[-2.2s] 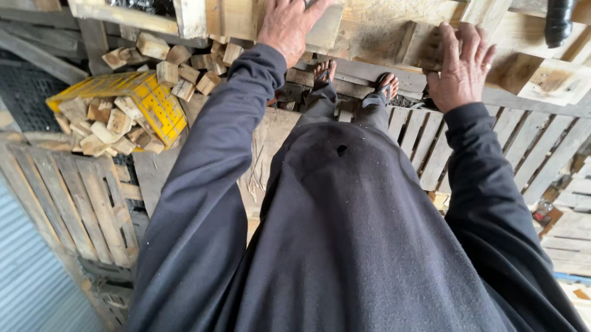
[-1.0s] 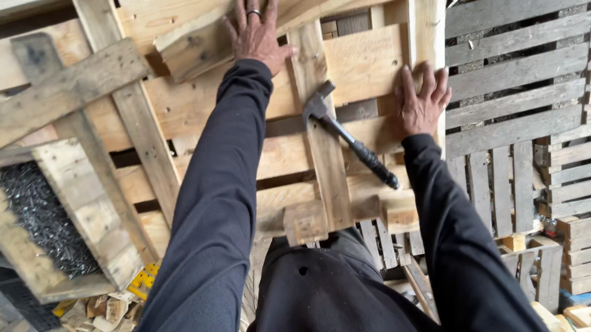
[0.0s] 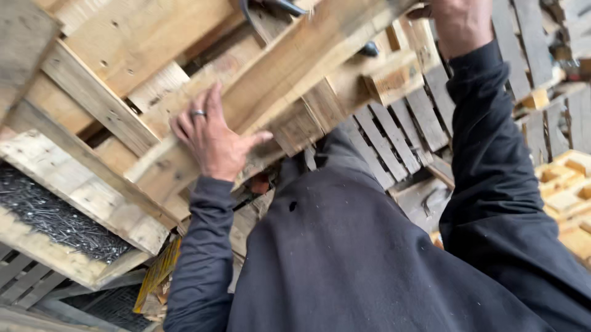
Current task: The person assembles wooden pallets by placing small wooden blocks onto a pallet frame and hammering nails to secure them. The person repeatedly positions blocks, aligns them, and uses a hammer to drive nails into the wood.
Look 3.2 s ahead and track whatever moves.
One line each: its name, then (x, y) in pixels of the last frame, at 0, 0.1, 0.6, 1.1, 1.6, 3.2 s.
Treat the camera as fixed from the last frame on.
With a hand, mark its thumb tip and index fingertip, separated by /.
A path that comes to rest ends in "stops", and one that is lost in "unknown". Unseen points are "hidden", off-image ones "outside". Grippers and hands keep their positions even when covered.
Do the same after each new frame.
long wooden plank: (282, 69) (282, 123) (298, 128) (305, 118) (306, 119) (296, 124)
left hand: (275, 135)/(215, 77) (289, 162)/(239, 108) (296, 160)/(254, 107) (373, 106)/(365, 45) (370, 98)/(370, 45) (355, 120)/(335, 110)
right hand: (433, 2)/outside (428, 42)/(420, 38) (412, 71)/(419, 55) (378, 85)/(383, 40) (369, 95)/(374, 50) (380, 84)/(396, 54)

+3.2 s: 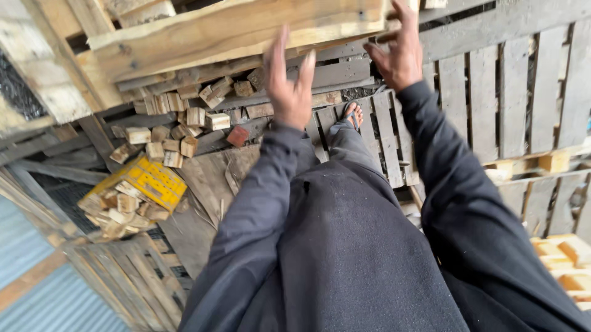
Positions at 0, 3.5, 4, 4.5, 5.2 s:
handful of nails: hidden hidden hidden (45, 95) (234, 60)

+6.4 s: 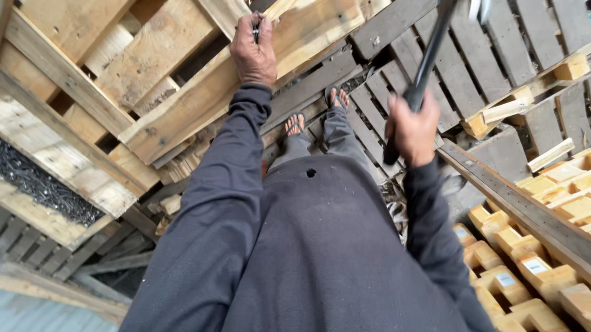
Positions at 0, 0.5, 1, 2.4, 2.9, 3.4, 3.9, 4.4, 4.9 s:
claw hammer with black grip: (427, 65) (395, 88) (428, 72) (405, 61) (405, 64) (381, 68) (386, 63) (377, 66) (376, 64)
handful of nails: (256, 31) (334, 14) (344, 21) outside outside outside outside outside (295, 17)
left hand: (269, 20)/(266, 24) (346, 13)/(345, 7) (355, 19)/(356, 13) (316, 0)/outside outside outside outside outside outside
right hand: (392, 98)/(403, 98) (371, 130)/(380, 130) (398, 119)/(395, 118) (409, 90)/(400, 105) (410, 116)/(405, 110) (387, 100)/(387, 113) (395, 80)/(395, 99) (380, 83)/(386, 96) (378, 97)/(381, 109)

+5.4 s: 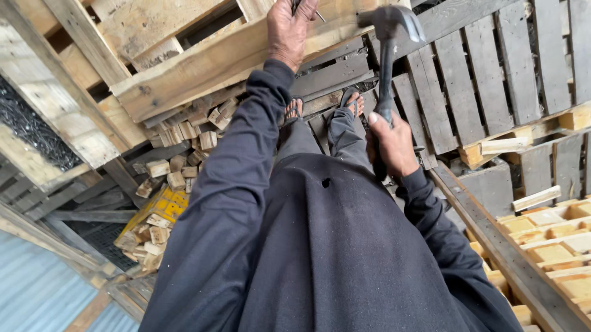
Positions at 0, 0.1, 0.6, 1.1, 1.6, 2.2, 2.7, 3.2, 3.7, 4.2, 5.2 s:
long wooden plank: (245, 51) (249, 52) (247, 57) (239, 61) (241, 58) (231, 55) (231, 54) (234, 53) (226, 52) (229, 51) (186, 47)
claw hammer with black grip: (385, 81) (391, 98) (351, 115) (339, 105) (383, 107) (397, 75) (390, 76) (412, 44) outside (388, 10) (415, 58)
handful of nails: (299, 6) (307, 4) (320, 14) (320, 10) (326, 12) (336, 18) (342, 17) hidden hidden hidden outside
left hand: outside/(314, 9) (328, 1)/(319, 6) (337, 17)/(322, 13) (339, 12)/(326, 9) (342, 13)/(332, 9) (350, 20)/(341, 15) (355, 21)/(346, 17) (351, 46)/(328, 41) (335, 29)/(336, 36) (341, 35)/(337, 35) outside
right hand: (374, 116)/(375, 127) (373, 128)/(371, 141) (348, 126)/(339, 137) (338, 106)/(327, 118) (350, 121)/(344, 134) (366, 120)/(370, 125) (367, 113)/(370, 121) (396, 73)/(396, 95) outside/(406, 27) (384, 16)/(393, 46) (402, 77)/(404, 90)

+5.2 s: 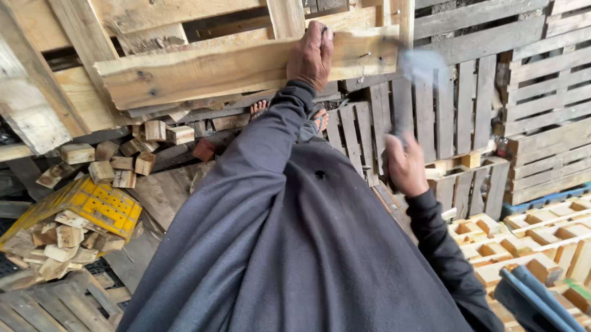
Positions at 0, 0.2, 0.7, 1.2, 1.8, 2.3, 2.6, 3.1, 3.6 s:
long wooden plank: (249, 66) (244, 65) (240, 64) (244, 63) (233, 69) (197, 104) (197, 104) (181, 71) hidden
claw hammer with black grip: (403, 111) (526, 141) (527, 147) (425, 100) (390, 104) outside outside outside outside
handful of nails: (324, 31) (326, 31) (324, 28) (321, 31) (318, 21) (240, 38) (188, 50) (110, 67) hidden
left hand: (328, 32)/(325, 35) (328, 33)/(325, 34) (328, 29)/(325, 32) (326, 25)/(324, 30) (325, 23)/(324, 9) (255, 37)/(265, 33) (152, 122)/(163, 123) (125, 60)/(125, 56) unknown
right hand: (403, 127)/(400, 136) (509, 150)/(485, 149) (496, 156)/(487, 157) (410, 132)/(403, 142) (379, 132)/(375, 139) (341, 33)/(350, 30) unknown

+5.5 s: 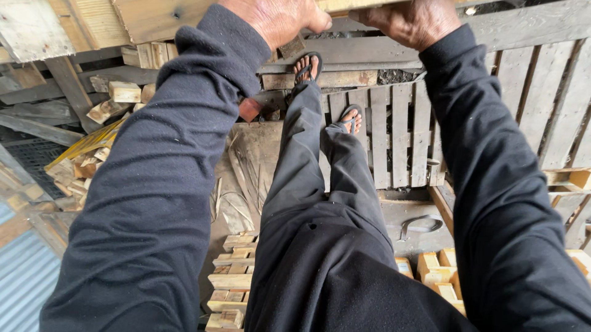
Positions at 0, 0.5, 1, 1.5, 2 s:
long wooden plank: (323, 5) (333, 10) (342, 3) (332, 4) outside
left hand: (319, 25)/(312, 16) (322, 27)/(310, 13) (325, 35)/(296, 6) (321, 23)/(294, 11) (324, 20)/(305, 7)

